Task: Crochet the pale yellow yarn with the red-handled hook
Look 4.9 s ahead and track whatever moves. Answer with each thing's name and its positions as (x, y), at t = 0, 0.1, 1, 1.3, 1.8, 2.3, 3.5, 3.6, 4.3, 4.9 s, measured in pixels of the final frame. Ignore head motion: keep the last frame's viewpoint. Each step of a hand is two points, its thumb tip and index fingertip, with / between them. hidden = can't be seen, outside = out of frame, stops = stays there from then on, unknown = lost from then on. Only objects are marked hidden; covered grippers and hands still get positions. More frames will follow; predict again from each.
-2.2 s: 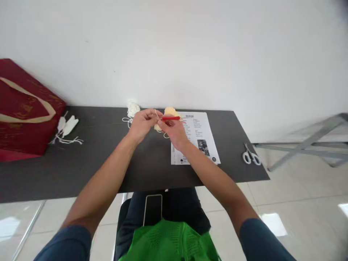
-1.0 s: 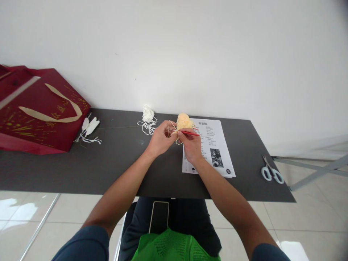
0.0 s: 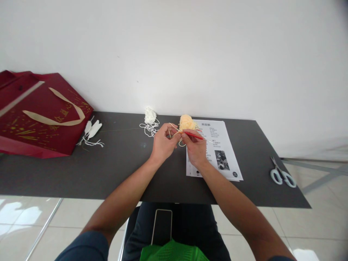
red-handled crochet hook: (192, 135) (192, 136) (197, 134) (197, 134) (197, 136) (198, 136) (202, 136) (202, 137) (195, 145) (192, 147)
left hand: (181, 134)/(177, 128) (181, 133)/(176, 128) (177, 133)/(174, 124) (177, 131)/(173, 122) (181, 135)/(178, 126) (180, 134)/(176, 125) (177, 133)/(174, 125) (176, 132)/(173, 125) (175, 131)/(171, 127) (180, 132)/(175, 123)
right hand: (182, 135)/(183, 131) (181, 135)/(182, 132) (190, 129)/(186, 131) (189, 129)/(186, 130) (183, 133)/(186, 132) (185, 135)/(186, 132) (189, 132)/(190, 133) (188, 133)/(188, 134) (182, 141)/(181, 136) (181, 140)/(180, 136)

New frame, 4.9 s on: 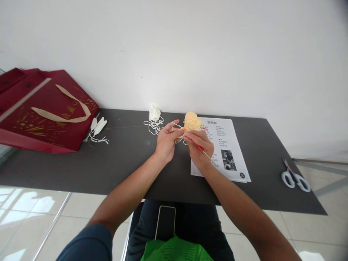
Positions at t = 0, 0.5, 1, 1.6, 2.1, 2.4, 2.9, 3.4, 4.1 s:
red-handled crochet hook: (198, 146) (206, 133) (210, 133) (211, 129) (207, 131) (204, 131) (201, 134) (198, 143) (208, 127)
left hand: (185, 130)/(179, 121) (186, 131)/(182, 120) (187, 134)/(181, 121) (183, 135)/(181, 118) (186, 135)/(184, 129) (184, 131)/(183, 129) (185, 131)/(178, 114) (183, 128)/(178, 120) (184, 131)/(177, 118)
right hand: (186, 139)/(185, 135) (193, 130)/(197, 128) (195, 130)/(197, 131) (199, 127)/(199, 130) (197, 127)/(197, 130) (197, 127)/(193, 129) (191, 131)/(191, 129) (186, 138)/(186, 133) (199, 126)/(200, 127)

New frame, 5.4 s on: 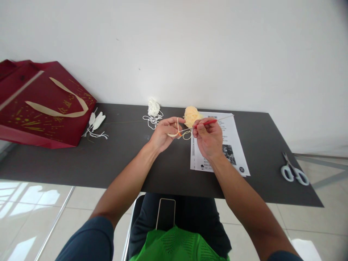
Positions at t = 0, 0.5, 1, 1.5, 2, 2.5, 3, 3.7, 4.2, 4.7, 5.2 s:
red-handled crochet hook: (209, 122) (204, 126) (201, 125) (202, 125) (203, 124) (210, 124) (211, 125) (209, 124) (211, 125) (209, 129) (199, 139)
pale yellow crochet piece: (177, 134) (183, 128) (182, 127) (183, 128) (184, 129) (184, 129) (183, 129) (185, 129) (184, 128) (182, 128) (179, 125)
left hand: (179, 132)/(185, 122) (183, 127)/(184, 120) (183, 127)/(179, 110) (184, 127)/(178, 111) (185, 128)/(180, 111) (184, 127)/(178, 111) (183, 126)/(177, 111) (184, 128)/(176, 109) (184, 127)/(176, 110) (182, 126)/(175, 111) (178, 122)/(170, 112)
right hand: (199, 123)/(201, 125) (196, 123)/(198, 126) (196, 122)/(196, 124) (195, 123)/(195, 124) (196, 122)/(197, 125) (199, 122)/(202, 124) (199, 123)/(203, 125) (201, 121)/(203, 124) (199, 124)/(203, 125) (195, 127)/(200, 127) (186, 135)/(186, 132)

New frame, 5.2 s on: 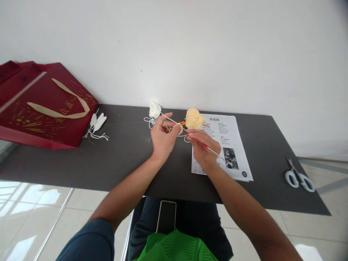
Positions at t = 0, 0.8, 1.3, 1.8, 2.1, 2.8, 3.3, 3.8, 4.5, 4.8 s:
red-handled crochet hook: (202, 144) (202, 133) (207, 134) (213, 127) (208, 127) (204, 130) (198, 147) (208, 128) (214, 128) (214, 128)
pale yellow crochet piece: (181, 128) (183, 130) (184, 133) (184, 134) (186, 132) (185, 131) (182, 131) (184, 132) (183, 133) (181, 134)
left hand: (179, 126)/(172, 115) (183, 126)/(179, 116) (184, 131)/(177, 116) (184, 132)/(182, 116) (187, 131)/(184, 126) (186, 129)/(178, 109) (183, 125)/(178, 113) (186, 128)/(180, 114) (184, 129)/(181, 114) (183, 132)/(183, 117)
right hand: (188, 139)/(188, 136) (191, 132)/(192, 128) (195, 132)/(199, 131) (202, 126)/(208, 127) (200, 125)/(202, 127) (194, 129)/(195, 127) (186, 140)/(186, 134) (198, 126)/(203, 125) (201, 127)/(208, 127) (200, 129)/(207, 128)

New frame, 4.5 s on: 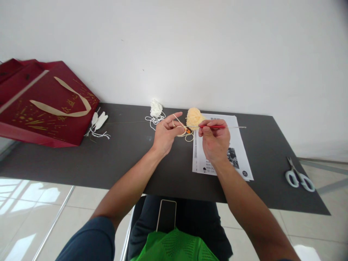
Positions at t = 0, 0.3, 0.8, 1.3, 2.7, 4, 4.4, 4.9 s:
red-handled crochet hook: (216, 127) (215, 127) (214, 129) (211, 127) (204, 128) (213, 133) (207, 141) (215, 133)
pale yellow crochet piece: (184, 132) (183, 133) (179, 137) (178, 137) (187, 131) stops
left hand: (186, 128)/(182, 113) (184, 131)/(184, 116) (182, 134)/(187, 123) (182, 134)/(187, 125) (188, 129)/(182, 112) (185, 129)/(180, 114) stops
right hand: (203, 126)/(210, 126) (202, 128)/(208, 127) (201, 130)/(208, 128) (203, 129)/(207, 127) (196, 126)/(198, 127) (200, 130)/(206, 130) (195, 136)/(197, 136) (202, 129)/(206, 130)

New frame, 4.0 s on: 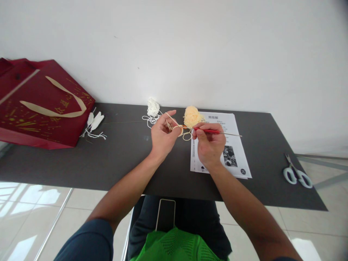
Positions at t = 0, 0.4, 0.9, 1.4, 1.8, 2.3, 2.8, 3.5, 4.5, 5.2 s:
red-handled crochet hook: (210, 131) (204, 140) (212, 132) (204, 140) (197, 145) (200, 137) (207, 134) (213, 126) (204, 125) (197, 139)
right hand: (197, 129)/(203, 129) (192, 135)/(194, 135) (198, 128)/(203, 129) (192, 135)/(193, 133) (187, 140)/(184, 135) (188, 132)/(188, 129) (194, 132)/(198, 131) (200, 126)/(206, 126) (196, 123)/(198, 123) (187, 135)/(187, 128)

